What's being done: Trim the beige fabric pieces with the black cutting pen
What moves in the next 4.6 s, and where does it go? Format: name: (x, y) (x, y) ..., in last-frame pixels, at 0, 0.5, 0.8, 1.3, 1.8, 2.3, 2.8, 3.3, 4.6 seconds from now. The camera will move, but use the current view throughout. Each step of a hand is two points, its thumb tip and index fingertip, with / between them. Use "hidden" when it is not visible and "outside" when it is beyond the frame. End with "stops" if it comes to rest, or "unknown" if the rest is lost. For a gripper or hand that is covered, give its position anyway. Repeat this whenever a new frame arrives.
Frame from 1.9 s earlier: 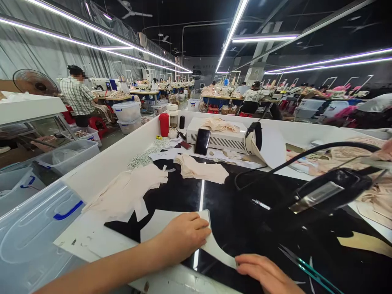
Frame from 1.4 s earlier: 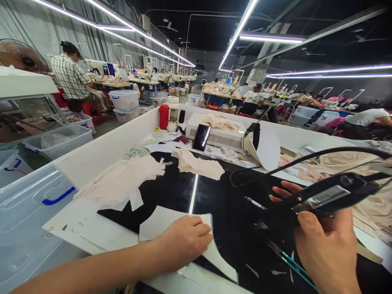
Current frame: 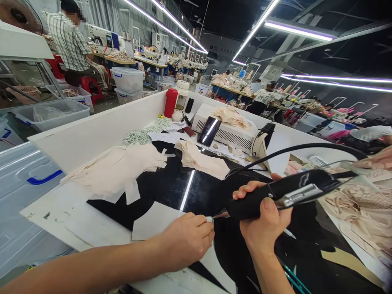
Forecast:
black cutting pen: (283, 194) (285, 195) (283, 195) (278, 194) (279, 194) (279, 195) (276, 196) (274, 193) (301, 212)
curved fabric piece with white template: (176, 237) (176, 237) (176, 237) (176, 237) (176, 237) (176, 237) (176, 237) (176, 237) (171, 228)
left hand: (211, 237)/(210, 236) (213, 237)/(210, 236) (211, 237)/(211, 234) (211, 237)/(213, 230) (209, 235)/(211, 230) (207, 236)/(209, 230) (207, 234)/(210, 229) (206, 233)/(210, 229) (200, 224)/(204, 219)
right hand: (261, 192)/(272, 177) (263, 193)/(273, 178) (260, 194)/(271, 179) (256, 194)/(266, 180) (254, 194)/(265, 181) (259, 195)/(268, 180) (254, 193)/(266, 181) (251, 191)/(263, 180) (274, 209)/(284, 194)

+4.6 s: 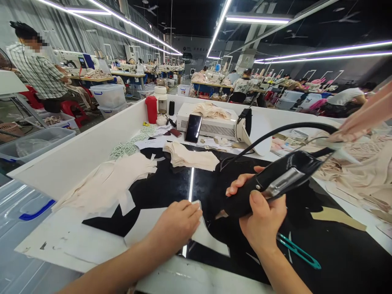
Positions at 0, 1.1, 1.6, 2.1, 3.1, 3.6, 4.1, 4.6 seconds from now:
black cutting pen: (273, 183) (291, 199) (294, 199) (300, 203) (306, 210) (277, 195) (284, 196) (289, 200)
left hand: (199, 219)/(202, 213) (216, 252)/(217, 235) (215, 252)/(217, 235) (214, 253)/(217, 233) (209, 246)/(212, 234) stops
right hand: (248, 186)/(256, 171) (262, 204)/(268, 185) (264, 205)/(271, 184) (268, 206)/(274, 187) (270, 211)/(279, 192) (247, 195)/(259, 180) (252, 195)/(264, 181) (259, 197)/(270, 183)

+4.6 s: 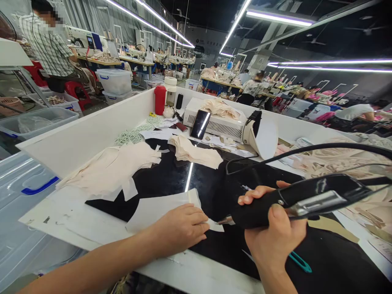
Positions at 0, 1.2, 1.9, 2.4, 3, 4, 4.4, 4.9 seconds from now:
black cutting pen: (298, 203) (304, 206) (280, 185) (260, 181) (249, 179) (258, 182) (258, 187) (258, 190)
curved fabric piece with white template: (170, 211) (172, 210) (188, 222) (182, 221) (179, 222) stops
left hand: (207, 237)/(209, 230) (204, 225)/(208, 220) (197, 211)/(199, 213) (197, 223)/(209, 207) (193, 221)/(207, 207) (195, 222)/(204, 211) (194, 222)/(206, 212) (195, 222)/(214, 209)
right hand: (267, 197)/(279, 185) (269, 202)/(282, 190) (252, 185)/(261, 181) (238, 183)/(247, 182) (227, 183)/(238, 177) (239, 181)/(246, 181) (236, 188)/(241, 185) (233, 194)/(239, 188)

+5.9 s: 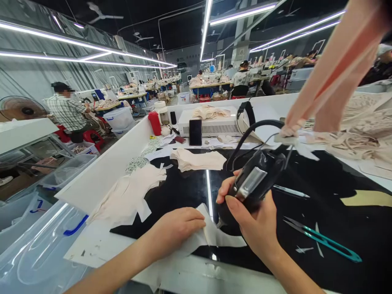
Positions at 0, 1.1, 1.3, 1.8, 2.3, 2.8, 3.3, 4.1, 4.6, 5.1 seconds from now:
black cutting pen: (251, 185) (275, 199) (275, 199) (269, 195) (241, 171) (239, 171) (247, 175) (256, 177) (253, 180) (248, 181)
left hand: (196, 224)/(208, 227) (203, 219)/(209, 217) (201, 219)/(208, 217) (199, 222)/(207, 219) stops
right hand: (222, 193)/(235, 185) (240, 207)/(250, 188) (243, 208)/(251, 188) (240, 202)/(248, 185) (218, 176)/(229, 172) (214, 178)/(226, 172) (222, 181)/(234, 172) (227, 183)/(240, 174) (225, 185)/(238, 177) (223, 186)/(235, 177)

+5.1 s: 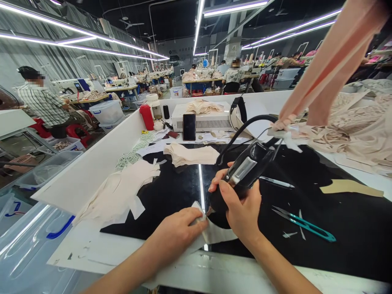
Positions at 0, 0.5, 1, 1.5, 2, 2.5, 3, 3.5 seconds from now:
black cutting pen: (243, 174) (248, 178) (292, 191) (294, 194) (285, 188) (274, 186) (262, 184) (255, 182)
curved fabric piece with white template: (194, 234) (194, 233) (195, 227) stops
left hand: (201, 228)/(208, 226) (198, 228)/(208, 225) (212, 236)/(217, 235) (216, 242)/(219, 236) (214, 244)/(218, 236) (212, 242)/(219, 235) (210, 241)/(220, 233) (209, 240)/(220, 232)
right hand: (218, 180)/(231, 171) (223, 183)/(235, 174) (253, 197)/(264, 181) (256, 200)/(267, 184) (250, 194)/(262, 179) (240, 191)/(251, 178) (231, 189)/(245, 177) (224, 185)/(238, 173)

